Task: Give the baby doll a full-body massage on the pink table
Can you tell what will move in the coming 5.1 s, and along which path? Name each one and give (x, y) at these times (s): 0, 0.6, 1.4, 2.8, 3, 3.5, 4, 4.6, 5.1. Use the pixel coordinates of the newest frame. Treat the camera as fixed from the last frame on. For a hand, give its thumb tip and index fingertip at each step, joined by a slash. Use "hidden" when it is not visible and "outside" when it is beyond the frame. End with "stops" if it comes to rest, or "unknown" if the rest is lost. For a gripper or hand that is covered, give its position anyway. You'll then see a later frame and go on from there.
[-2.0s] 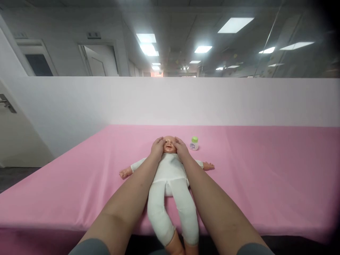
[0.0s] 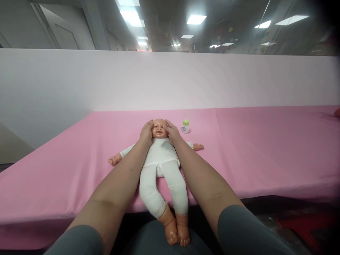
baby doll in white outfit: (161, 160) (161, 160) (161, 160) (161, 160) (161, 160) (162, 161) (168, 163) (165, 162) (163, 161)

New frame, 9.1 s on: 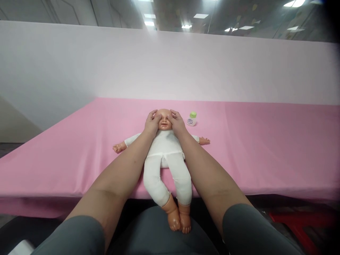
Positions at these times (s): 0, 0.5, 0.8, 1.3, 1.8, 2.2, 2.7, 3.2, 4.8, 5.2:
right hand: (168, 115)/(170, 110) (167, 117)/(169, 109) (167, 114)/(169, 109) (167, 116)/(170, 110) (170, 113)/(169, 110) (166, 120)/(170, 111) (162, 123)/(166, 118) (169, 117)/(168, 121) unknown

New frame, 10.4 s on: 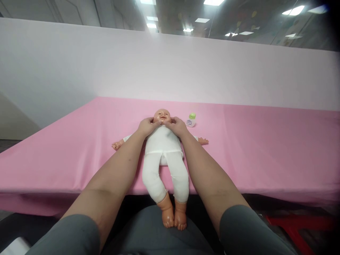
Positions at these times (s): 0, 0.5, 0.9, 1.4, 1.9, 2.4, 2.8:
left hand: (162, 121)/(158, 122) (160, 120)/(157, 122) (161, 120)/(159, 122) (157, 118)/(157, 123) (149, 111)/(151, 112) (182, 114)/(180, 116) (188, 111)/(189, 116)
right hand: (165, 122)/(169, 121) (166, 121)/(167, 119) (166, 119)/(166, 121) (167, 119)/(166, 119) (180, 118)/(178, 121) (197, 122)/(194, 122) (194, 122)/(194, 112)

